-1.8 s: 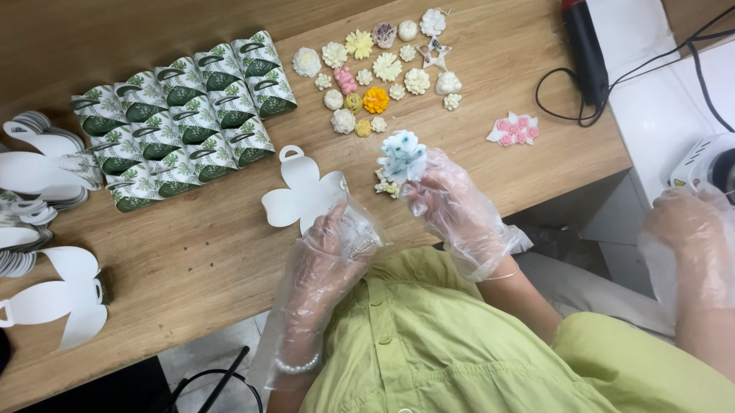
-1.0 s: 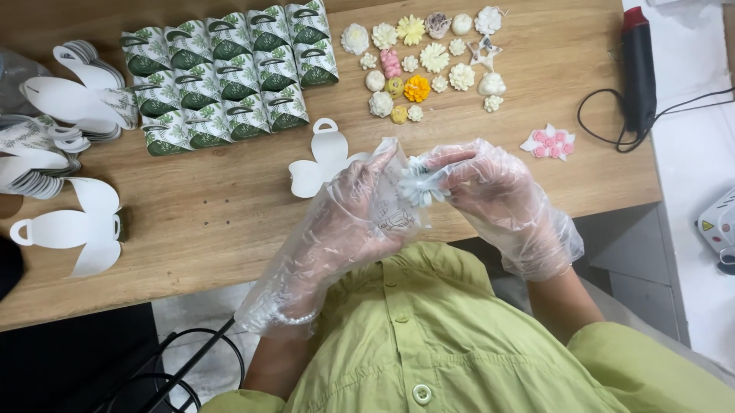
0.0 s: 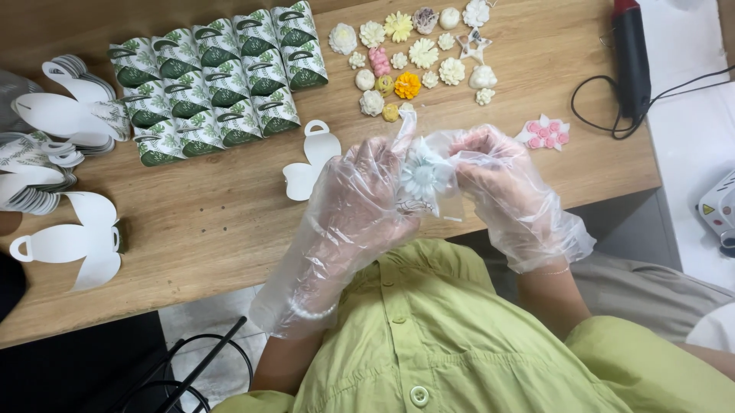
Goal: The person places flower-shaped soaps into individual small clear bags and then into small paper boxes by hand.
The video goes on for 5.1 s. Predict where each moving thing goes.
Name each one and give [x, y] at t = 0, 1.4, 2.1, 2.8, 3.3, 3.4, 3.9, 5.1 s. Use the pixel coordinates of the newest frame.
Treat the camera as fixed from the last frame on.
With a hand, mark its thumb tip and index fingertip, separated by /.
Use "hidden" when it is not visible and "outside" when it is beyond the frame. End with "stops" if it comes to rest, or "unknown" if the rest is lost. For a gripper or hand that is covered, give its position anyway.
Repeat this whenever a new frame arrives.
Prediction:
pale blue flower soap: [424, 176] [418, 174] [399, 184] [404, 185] [401, 176] [405, 170] [392, 164] [408, 194]
small clear printed bag: [421, 184] [422, 181] [396, 177] [416, 179] [415, 177] [419, 177] [397, 150] [410, 183]
left hand: [420, 216]/[393, 148] [422, 214]/[414, 118] [344, 152]/[372, 142] [372, 190]/[381, 148] [363, 153]/[392, 134] [398, 174]/[397, 140] [400, 177]/[386, 148] [366, 154]/[367, 140]
right hand: [457, 161]/[459, 146] [448, 172]/[434, 159] [432, 176]/[434, 160] [443, 169]/[434, 143] [439, 193]/[428, 174] [446, 186]/[443, 158] [454, 146]/[430, 136] [426, 154]/[418, 155]

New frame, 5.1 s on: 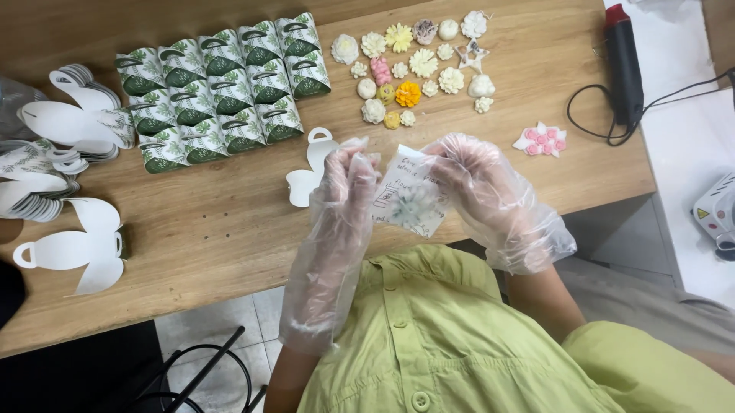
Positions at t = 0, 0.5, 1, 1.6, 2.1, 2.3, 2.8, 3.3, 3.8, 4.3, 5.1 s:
pale blue flower soap: [410, 205] [405, 203] [416, 198] [422, 195] [406, 216] [398, 234] [328, 211] [337, 203] [332, 204] [337, 200] [345, 200]
small clear printed bag: [411, 195] [412, 200] [415, 197] [422, 201] [411, 221] [405, 239] [330, 212] [339, 203] [330, 206] [337, 201] [346, 201]
green and white folding paper box: [318, 179] [318, 179] [318, 179] [318, 179] [318, 179] [318, 179] [318, 179] [318, 179] [332, 204] [331, 202] [342, 201]
left hand: [368, 168]/[368, 153] [424, 210]/[409, 189] [412, 219]/[390, 179] [427, 215]/[393, 171] [425, 237]/[390, 172] [420, 248]/[395, 191] [339, 204]/[329, 190] [283, 172]/[285, 184] [310, 215]/[305, 204] [318, 210]/[284, 157] [339, 191]/[335, 172]
right hand: [426, 167]/[419, 168] [420, 168]/[412, 150] [430, 155]/[419, 165] [422, 180]/[396, 163] [394, 251]/[371, 219] [395, 273]/[372, 232] [379, 201]/[369, 194] [344, 205]/[339, 198] [338, 202]/[340, 199] [343, 199]/[352, 191] [345, 196]/[358, 191]

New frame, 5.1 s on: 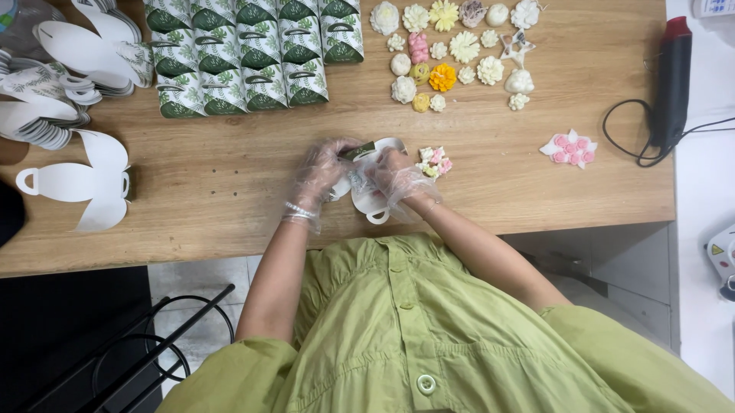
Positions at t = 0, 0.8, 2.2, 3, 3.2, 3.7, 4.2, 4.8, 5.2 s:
left hand: [360, 165]/[359, 145] [364, 170]/[361, 150] [345, 186]/[373, 157] [353, 179]/[358, 157] [354, 182]/[359, 158] [356, 180]/[359, 153] [361, 178]/[362, 152] [372, 192]/[365, 150] [370, 204]/[345, 152]
right hand: [365, 171]/[378, 168] [376, 180]/[386, 169] [374, 169]/[375, 172] [400, 160]/[405, 130] [391, 166]/[384, 129] [380, 181]/[367, 152] [374, 186]/[365, 158] [361, 183]/[354, 174] [373, 180]/[338, 164]

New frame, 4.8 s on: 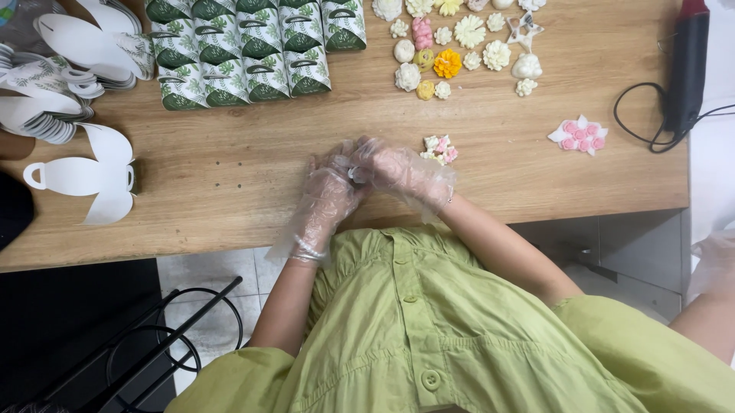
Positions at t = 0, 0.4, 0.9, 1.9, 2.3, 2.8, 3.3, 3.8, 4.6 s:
left hand: [371, 185]/[363, 142] [369, 197]/[343, 145] [366, 190]/[344, 150] [345, 211]/[316, 171] [355, 196]/[334, 161] [361, 189]/[349, 150] [367, 189]/[353, 141] [360, 171]/[355, 166] [358, 163]/[354, 157]
right hand: [360, 175]/[352, 166] [372, 173]/[336, 157] [370, 174]/[335, 163] [363, 174]/[356, 160] [364, 175]/[358, 163] [370, 169]/[361, 160] [376, 156]/[375, 151] [374, 157]/[375, 162] [373, 158]/[370, 158]

